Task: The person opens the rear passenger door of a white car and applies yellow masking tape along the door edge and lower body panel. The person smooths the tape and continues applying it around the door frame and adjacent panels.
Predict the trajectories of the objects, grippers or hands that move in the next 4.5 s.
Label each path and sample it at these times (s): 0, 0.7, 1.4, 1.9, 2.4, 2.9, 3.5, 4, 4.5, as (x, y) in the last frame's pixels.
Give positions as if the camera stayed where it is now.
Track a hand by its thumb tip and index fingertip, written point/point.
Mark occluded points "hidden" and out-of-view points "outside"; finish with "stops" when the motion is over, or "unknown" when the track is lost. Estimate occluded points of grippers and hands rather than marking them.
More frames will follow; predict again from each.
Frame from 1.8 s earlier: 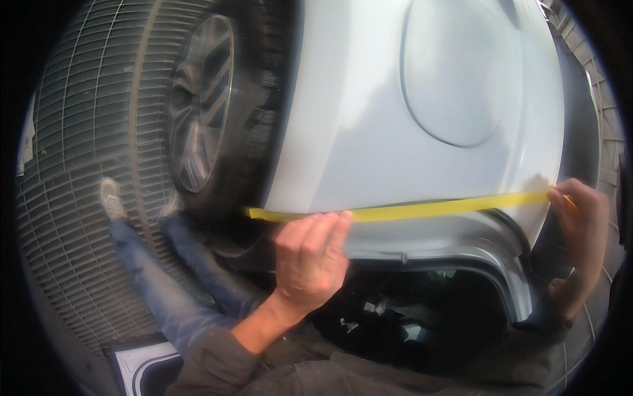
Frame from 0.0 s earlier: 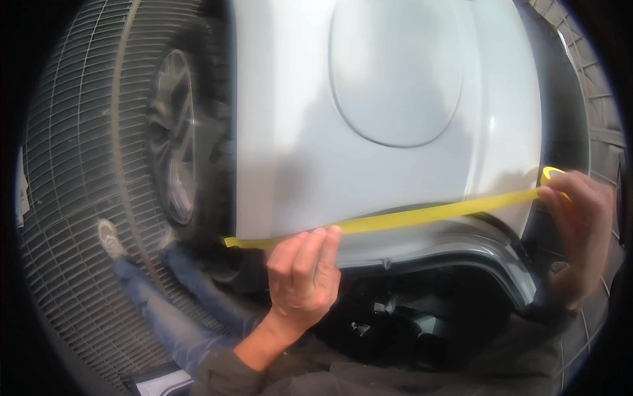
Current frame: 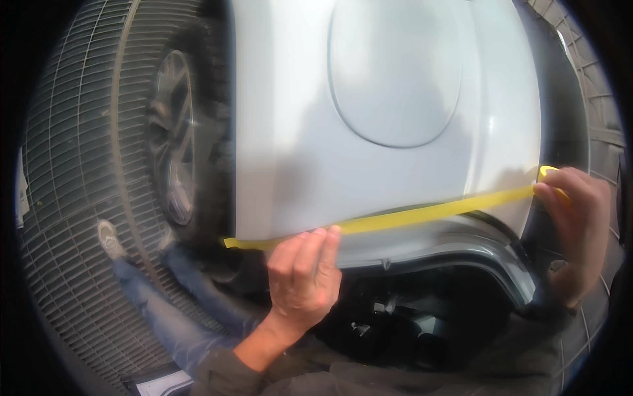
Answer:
yellow masking tape roll: (553, 181) (545, 183) (554, 183) (553, 180) (547, 187) (556, 196) (547, 181) (545, 198) (545, 198)
left hand: (319, 254)/(333, 228) (345, 244)/(363, 218) (341, 244)/(361, 224) (339, 247)/(361, 224) (355, 240)/(375, 219) (355, 240)/(385, 217) (365, 238)/(395, 215) (364, 239)/(397, 215) (384, 234)/(405, 211)
right hand: (540, 187)/(547, 186) (530, 183)/(536, 187) (537, 198)/(549, 195) (539, 189)/(547, 189) (533, 193)/(541, 194) (532, 210)/(544, 210) (529, 189)/(539, 193) (529, 207)/(538, 213) (527, 206)/(537, 214)

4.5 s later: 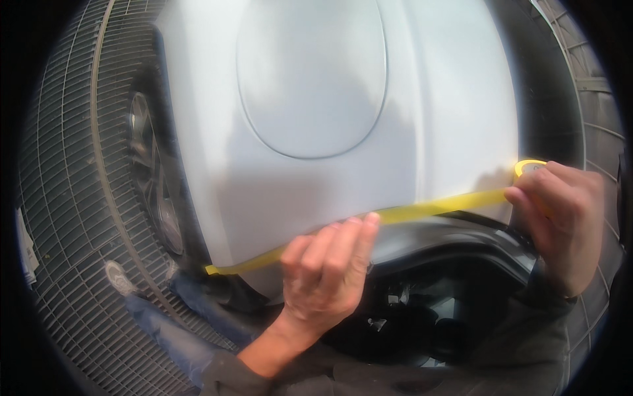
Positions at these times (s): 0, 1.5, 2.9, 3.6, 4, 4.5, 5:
yellow masking tape roll: (531, 173) (544, 269) (565, 233) (540, 237) (543, 252) (545, 268) hidden
left hand: (349, 242)/(363, 217) (346, 238)/(381, 211) (362, 248)/(398, 210) (353, 257)/(403, 208) (355, 254)/(407, 205) (349, 254)/(398, 201) (348, 256)/(406, 201)
right hand: (510, 187)/(524, 194) (535, 341)/(537, 314) (558, 236)/(564, 234) (533, 230)/(538, 236) (529, 221)/(535, 231) (522, 246)/(525, 242) (517, 236)/(516, 236)

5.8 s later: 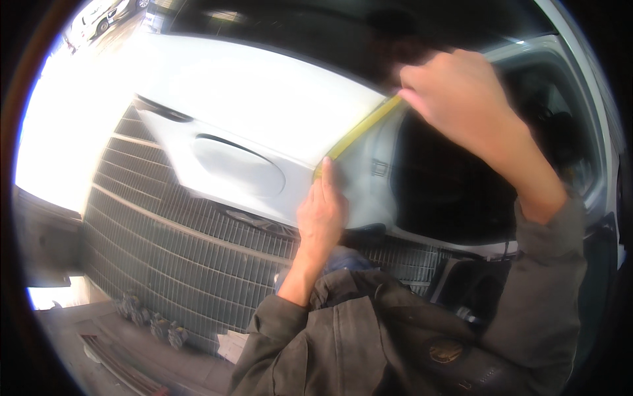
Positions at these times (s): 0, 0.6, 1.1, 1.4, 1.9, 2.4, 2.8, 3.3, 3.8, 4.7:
left hand: (335, 192)/(320, 157) (338, 191)/(321, 156) (340, 188)/(326, 152) (341, 187)/(329, 150) (347, 180)/(332, 140) (346, 177)/(339, 135) (352, 169)/(348, 125) (356, 163)/(356, 118) (357, 156)/(362, 112) (362, 151)/(366, 108)
right hand: (413, 88)/(424, 89) (402, 81)/(413, 77) (414, 95)/(427, 93) (407, 88)/(422, 86) (406, 88)/(419, 85) (406, 89)/(419, 87) (406, 90)/(417, 86) (405, 89)/(418, 88) (411, 90)/(423, 96) (411, 102)/(417, 103)

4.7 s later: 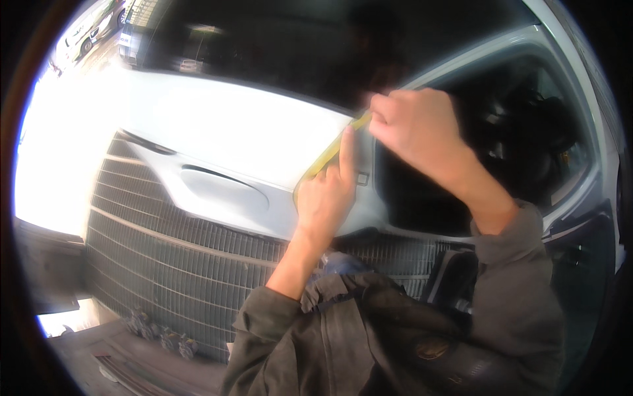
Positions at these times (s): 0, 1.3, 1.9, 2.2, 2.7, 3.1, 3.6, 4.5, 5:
yellow masking tape roll: hidden (346, 171) (354, 168) (350, 171) (345, 176) (330, 191) (308, 229) (296, 299) (274, 322)
left hand: (340, 166)/(338, 126) (339, 185)/(341, 140) (341, 186)/(342, 131) (341, 180)/(346, 130) (331, 197)/(336, 139) (319, 208)/(319, 158) (309, 236)/(285, 198) (293, 293)/(272, 268) (272, 315)/(250, 295)
right hand: (382, 115)/(389, 116) (359, 135)/(361, 130) (358, 134)/(358, 129) (360, 133)/(360, 128) (362, 127)/(374, 132) (357, 124)/(364, 136) (351, 131)/(357, 146) (300, 199)/(322, 199) (311, 223)/(332, 220)

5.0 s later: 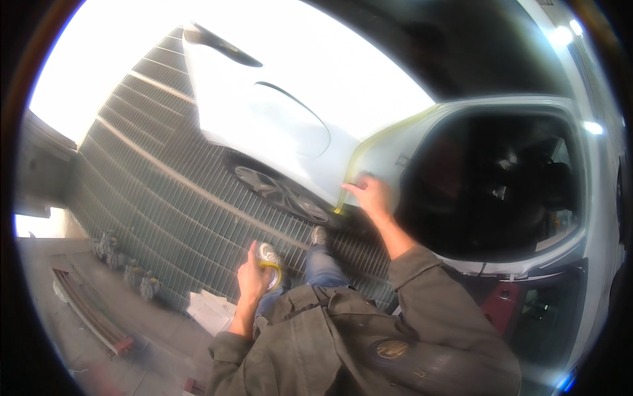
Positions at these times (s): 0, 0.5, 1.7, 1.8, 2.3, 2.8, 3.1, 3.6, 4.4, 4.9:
yellow masking tape roll: (269, 275) (261, 288) (331, 278) (331, 267) hidden hidden hidden hidden (304, 304) (303, 349)
left hand: (268, 268)/(253, 241) (258, 283)/(246, 256) (332, 278)/(335, 268) (330, 265)/(331, 261) (332, 199)/(332, 197) (328, 192)/(325, 192) (312, 216)/(324, 210) (302, 210)/(321, 204) (303, 198)/(318, 195) (297, 201)/(314, 196)
right hand: (342, 186)/(360, 190) (338, 209)/(351, 211) (335, 283)/(327, 277) (334, 271)/(329, 261) (328, 214)/(322, 215) (326, 205)/(320, 212) (324, 206)/(318, 210) (325, 206)/(321, 206) (315, 293)/(310, 294) (314, 332)/(312, 331)

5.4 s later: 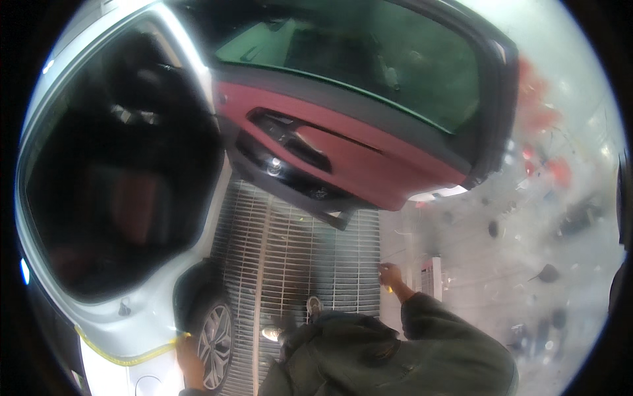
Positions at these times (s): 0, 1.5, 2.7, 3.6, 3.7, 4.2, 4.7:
yellow masking tape roll: (389, 287) hidden (94, 322) (79, 303) stops
left hand: (193, 352)/(188, 339) (271, 352)/(264, 346) (92, 352)/(93, 350) (80, 340)/(81, 341) stops

